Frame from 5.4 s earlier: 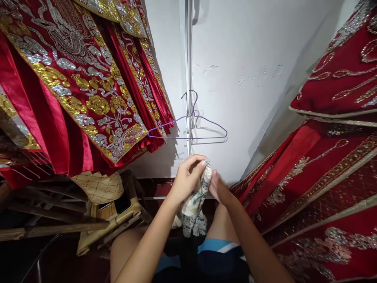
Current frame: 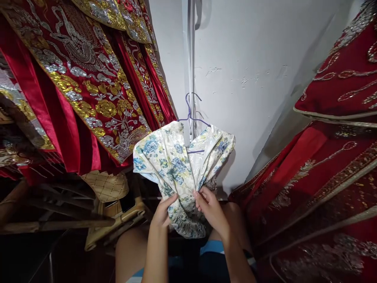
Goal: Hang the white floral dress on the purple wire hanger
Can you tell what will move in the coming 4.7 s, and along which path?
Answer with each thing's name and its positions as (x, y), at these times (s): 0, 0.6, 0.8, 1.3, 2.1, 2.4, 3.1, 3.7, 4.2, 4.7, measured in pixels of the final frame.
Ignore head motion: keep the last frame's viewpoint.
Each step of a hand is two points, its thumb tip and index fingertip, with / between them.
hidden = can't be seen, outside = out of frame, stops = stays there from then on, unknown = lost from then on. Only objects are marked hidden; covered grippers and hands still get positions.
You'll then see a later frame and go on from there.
white floral dress: (181, 175) (185, 172) (193, 167) (187, 174) (190, 176) (182, 163) (202, 200) (191, 226) (198, 190) (185, 172)
right hand: (194, 194)/(199, 202) (194, 194)/(197, 203) (192, 196)/(193, 205) (192, 161)/(190, 167) (195, 134)/(194, 141) (196, 169)/(196, 177) (209, 191)/(212, 201) (190, 249)/(183, 230) (221, 152)/(216, 144) (215, 149)/(211, 151)

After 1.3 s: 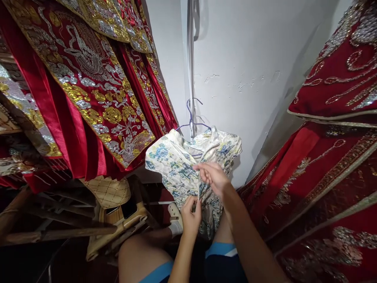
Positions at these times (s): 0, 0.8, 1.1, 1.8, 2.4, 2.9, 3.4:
white floral dress: (191, 177) (195, 178) (186, 167) (207, 202) (198, 227) (203, 192) (189, 175)
left hand: (199, 201)/(201, 207) (196, 131)/(197, 136) (138, 136)/(142, 141) (185, 183)/(186, 188) (197, 201)/(194, 201) (163, 197)/(159, 194) (159, 156)/(160, 157)
right hand: (196, 164)/(194, 170) (199, 138)/(198, 145) (200, 171)/(200, 179) (213, 192)/(217, 203) (200, 250)/(191, 232) (223, 154)/(218, 147) (217, 152)/(213, 154)

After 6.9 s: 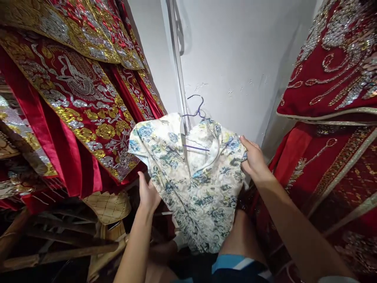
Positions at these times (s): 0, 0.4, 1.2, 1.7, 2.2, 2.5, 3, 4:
white floral dress: (191, 179) (193, 185) (188, 186) (192, 180) (193, 176) (195, 177) (191, 180) (194, 174)
purple wire hanger: (196, 126) (188, 141) stops
left hand: (143, 169)/(162, 169) (176, 196)/(175, 190) (189, 208)/(182, 195) (192, 207)/(181, 198) (199, 205)/(202, 204) (201, 206)/(203, 207) (193, 206)/(195, 210) (148, 175)/(153, 174)
right hand: (239, 136)/(235, 141) (233, 148)/(229, 152) (197, 199)/(202, 212) (205, 199)/(205, 214) (202, 189)/(210, 200) (194, 148)/(204, 153) (194, 137)/(202, 146) (207, 190)/(208, 199)

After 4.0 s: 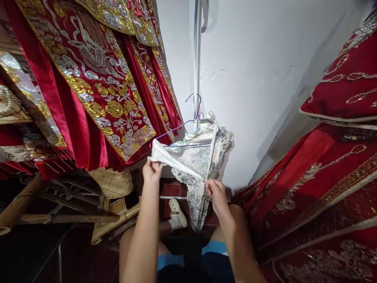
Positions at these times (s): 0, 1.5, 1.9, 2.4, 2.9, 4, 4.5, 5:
white floral dress: (197, 165) (209, 199) (195, 180) (194, 173) (201, 183) (203, 167) (200, 173) (196, 179)
purple wire hanger: (191, 130) (191, 130) (192, 130) (200, 132) (207, 134) (203, 126) (201, 126) (199, 125)
left hand: (151, 160)/(157, 160) (167, 201)/(164, 205) (160, 153)/(162, 157) (159, 149)/(161, 153) (177, 137)/(176, 134) (170, 136)/(173, 135) unknown

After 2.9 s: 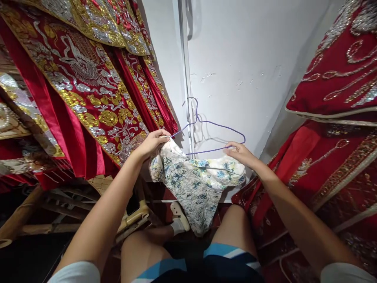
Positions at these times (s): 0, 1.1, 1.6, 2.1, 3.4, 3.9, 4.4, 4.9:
white floral dress: (196, 185) (198, 169) (195, 175) (191, 182) (156, 180) (182, 183) (188, 185) (181, 179)
purple wire hanger: (199, 137) (195, 129) (193, 129) (191, 128) hidden hidden (185, 136) (185, 136)
right hand: (224, 151)/(226, 149) (236, 133)/(236, 133) unknown

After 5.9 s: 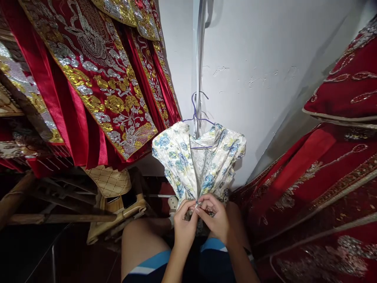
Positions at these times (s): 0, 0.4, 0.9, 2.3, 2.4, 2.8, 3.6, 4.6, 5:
white floral dress: (197, 167) (197, 164) (198, 164) (198, 169) (201, 168) (199, 169) (190, 166) (217, 168) (209, 193)
left hand: (197, 206)/(200, 204) (199, 208)/(194, 195) (201, 204)/(193, 195) (202, 193)/(203, 195) (196, 172)/(198, 171) (203, 121)/(204, 126) (142, 130)/(145, 133) (193, 183)/(193, 183) (183, 178)/(186, 186)
right hand: (197, 206)/(198, 204) (199, 206)/(208, 210) (204, 204)/(196, 202) (205, 122)/(204, 124) (204, 125)/(203, 127) (204, 128)/(202, 129) (189, 173)/(189, 176) (231, 184)/(229, 189) (234, 186)/(236, 197)

